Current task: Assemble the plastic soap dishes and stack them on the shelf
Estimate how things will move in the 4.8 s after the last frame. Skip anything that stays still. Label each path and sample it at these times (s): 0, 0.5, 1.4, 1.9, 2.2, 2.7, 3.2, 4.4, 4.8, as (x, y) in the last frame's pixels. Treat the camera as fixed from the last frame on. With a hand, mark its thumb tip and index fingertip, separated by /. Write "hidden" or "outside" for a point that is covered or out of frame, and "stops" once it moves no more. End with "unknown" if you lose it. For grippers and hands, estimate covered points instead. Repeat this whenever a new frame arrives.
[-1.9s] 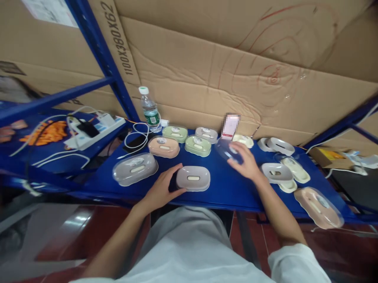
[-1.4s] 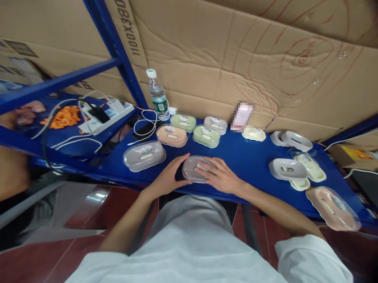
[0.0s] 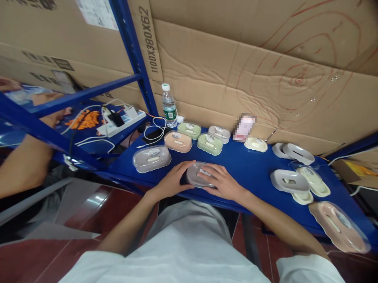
gray soap dish with clear lid: (152, 159) (152, 159) (181, 152) (188, 124) (189, 122) stops
gray soap dish with cream base: (202, 175) (202, 177) (213, 160) (216, 131) (213, 128) stops
clear plastic lid: (202, 173) (202, 175) (213, 158) (216, 129) (213, 125) stops
gray slotted soap tray: (289, 181) (289, 181) (289, 181) (289, 181) (289, 181) (262, 177) (208, 172) stops
cream soap dish base: (302, 196) (302, 196) (302, 196) (302, 196) (302, 196) (286, 188) (250, 189) (209, 170) (208, 172)
left hand: (194, 186)/(196, 162) (195, 189)/(198, 165) (178, 165)/(181, 149) (188, 130)/(189, 117) (189, 127)/(190, 116) (190, 182)/(197, 175) (199, 182)/(200, 176) (199, 178)/(202, 172) (199, 180)/(202, 174)
right hand: (204, 189)/(197, 176) (203, 191)/(197, 177) (214, 172)/(212, 158) (216, 137)/(218, 125) (222, 133)/(224, 122) (255, 189)/(257, 176) (252, 192)/(250, 181) (259, 150)/(264, 141) (254, 156)/(262, 146)

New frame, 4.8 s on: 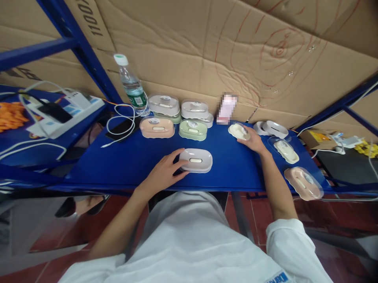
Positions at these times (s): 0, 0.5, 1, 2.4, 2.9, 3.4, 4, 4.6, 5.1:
gray slotted soap tray: (196, 160) (192, 161) (192, 161) (178, 147) (154, 119) stops
clear plastic lid: (239, 130) (191, 159) (191, 159) (178, 145) (153, 116) stops
cream soap dish base: (239, 133) (239, 134) (239, 134) (239, 134) (239, 134) (238, 132) (231, 143) (225, 142) (198, 159)
gray slotted soap tray: (275, 129) (275, 129) (275, 129) (275, 129) (275, 129) (275, 129) (275, 130) (225, 138) (198, 157)
left hand: (187, 171)/(188, 164) (186, 172)/(184, 150) (186, 173)/(185, 149) (176, 166)/(160, 140) (174, 163)/(165, 142) (174, 165)/(175, 153) (175, 165)/(175, 155) (175, 165)/(175, 155) (176, 167)/(179, 153)
right hand: (238, 137)/(244, 126) (197, 175)/(193, 155) (195, 174)/(189, 154) (185, 157)/(176, 142) (159, 131)/(156, 107) (238, 135)/(239, 128) (256, 131)/(265, 123) (222, 144)/(223, 135) (236, 134)/(239, 127)

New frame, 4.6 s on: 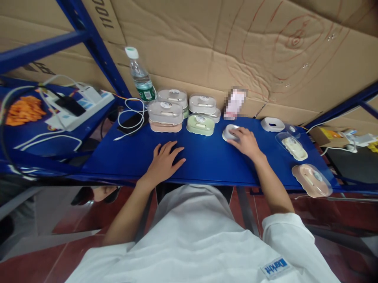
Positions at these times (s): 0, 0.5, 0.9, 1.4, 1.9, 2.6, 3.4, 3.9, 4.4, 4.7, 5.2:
cream soap dish base: (233, 137) (208, 152) (208, 152) (198, 152) hidden hidden hidden hidden hidden hidden hidden
gray slotted soap tray: (233, 133) (208, 150) (208, 150) (198, 150) (199, 154) (199, 155) (200, 117) stops
clear plastic lid: (291, 145) (291, 145) (262, 136) (231, 134) (199, 152) (198, 153) (201, 114) stops
cream soap dish base: (294, 148) (294, 148) (294, 148) (294, 148) (294, 148) (294, 148) (294, 148) (296, 147) (238, 147) stops
gray slotted soap tray: (272, 124) (272, 124) (272, 124) (272, 124) (272, 124) (272, 124) (272, 124) (272, 124) (273, 123) (257, 132) (258, 140)
peach slotted soap tray: (311, 180) (311, 180) (311, 180) (311, 180) (311, 180) (311, 180) (311, 180) (311, 180) (311, 180) (311, 180) (307, 173)
clear plastic lid: (314, 178) (314, 178) (314, 178) (314, 178) (314, 178) (314, 178) (314, 178) (314, 178) (314, 178) (314, 178) (309, 171)
left hand: (183, 158)/(183, 149) (185, 160)/(187, 147) (187, 164)/(193, 152) (191, 163)/(188, 151) (190, 165)/(188, 144) (191, 166)/(190, 144) (188, 164)/(192, 153) (189, 163)/(192, 155) (190, 164)/(193, 149) (190, 165)/(194, 150) (194, 165)/(199, 153)
right hand: (230, 139)/(231, 130) (244, 129)/(247, 122) (252, 137)/(259, 130) (234, 145)/(233, 130) (207, 165)/(200, 149) (206, 167)/(201, 149) (244, 124)/(253, 112) (275, 140)/(286, 139) (263, 128)/(269, 121) (249, 133)/(252, 127) (301, 167)/(315, 166)

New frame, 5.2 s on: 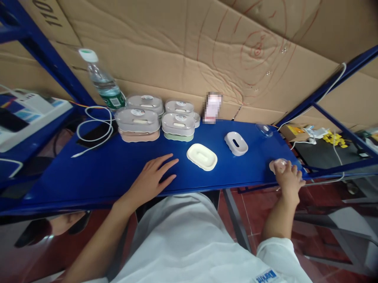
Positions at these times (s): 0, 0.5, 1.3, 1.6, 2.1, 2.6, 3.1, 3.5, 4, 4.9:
cream soap dish base: (202, 156) (192, 161) (176, 173) (190, 188) (180, 176) (182, 172) (182, 171) (184, 175) hidden hidden
gray slotted soap tray: (236, 143) (219, 137) (194, 154) (190, 151) (178, 159) (180, 171) (182, 170) (183, 173) (180, 174) (180, 169)
clear plastic lid: (265, 130) (265, 130) (265, 130) (265, 130) (265, 130) (265, 130) (261, 133) (265, 156) (181, 169) (180, 165)
peach slotted soap tray: (282, 167) (244, 136) (240, 137) stops
clear plastic lid: (283, 166) (245, 135) (240, 135) stops
left hand: (174, 176)/(179, 161) (185, 179)/(189, 175) (169, 186)/(171, 165) (175, 188)/(182, 175) (178, 183)/(174, 164) (175, 184)/(180, 175) (175, 183)/(180, 174) (173, 184)/(178, 177) (173, 186)/(175, 169) (174, 181)/(173, 165)
right hand: (277, 163)/(287, 160) (227, 142)/(226, 135) (204, 167)/(199, 161) (201, 163)/(195, 157) (194, 171)/(187, 165) (200, 180)/(193, 172) (256, 135)/(262, 132) (262, 159)/(267, 153) (197, 183)/(190, 167) (184, 183)/(188, 156)

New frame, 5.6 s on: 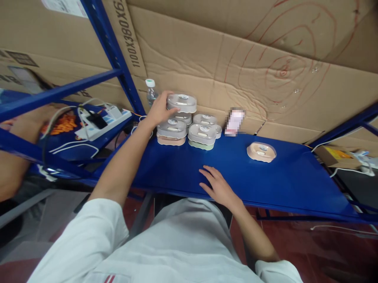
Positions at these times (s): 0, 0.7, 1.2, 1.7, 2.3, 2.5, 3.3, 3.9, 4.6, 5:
peach slotted soap tray: (261, 153) (261, 153) (243, 159) (203, 168) (203, 177) (203, 179) (201, 174) (208, 167) stops
clear plastic lid: (262, 150) (262, 150) (245, 157) (204, 165) (218, 162) (222, 164) (225, 161) stops
left hand: (180, 111)/(174, 94) (176, 111)/(175, 103) (196, 181)/(201, 175) (194, 184)/(199, 168) (197, 188)/(202, 176) (198, 190)/(200, 180) (196, 187)/(199, 179) (197, 188)/(202, 181) stops
right hand: (201, 184)/(198, 169) (213, 179)/(209, 168) (242, 167)/(247, 153) (202, 180)/(204, 158) (216, 173)/(222, 159) (221, 171)/(228, 159) (200, 189)/(196, 177) (206, 177)/(205, 170) stops

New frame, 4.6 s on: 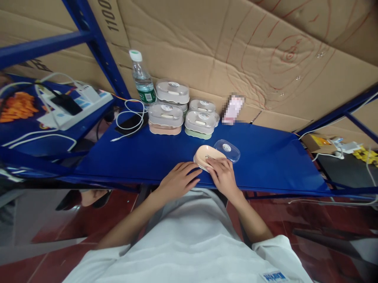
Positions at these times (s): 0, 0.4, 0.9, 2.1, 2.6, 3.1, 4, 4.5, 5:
peach slotted soap tray: (209, 158) (210, 159) (250, 147) (246, 150) (241, 147) (243, 150) (244, 148) (199, 168) (201, 167)
clear plastic lid: (227, 150) (227, 150) (227, 150) (226, 155) (226, 156) (226, 156) (226, 156) (226, 156) (220, 154)
cream soap dish base: (203, 167) (203, 167) (212, 166) (199, 166) (195, 165) (195, 165) (199, 169) stops
left hand: (198, 179)/(202, 173) (198, 179)/(203, 172) (197, 179)/(206, 171) (198, 176)/(198, 171) (192, 175)/(196, 165) (190, 176)/(194, 160) (192, 181)/(195, 157) (193, 182)/(197, 167) (193, 179)/(195, 158)
right hand: (209, 168)/(204, 159) (209, 168)/(205, 161) (252, 154)/(250, 149) (230, 163)/(231, 152) (244, 157)/(241, 153) (241, 157)/(242, 150) (244, 159)/(242, 155) (206, 181)/(200, 171) (224, 166)/(227, 152)

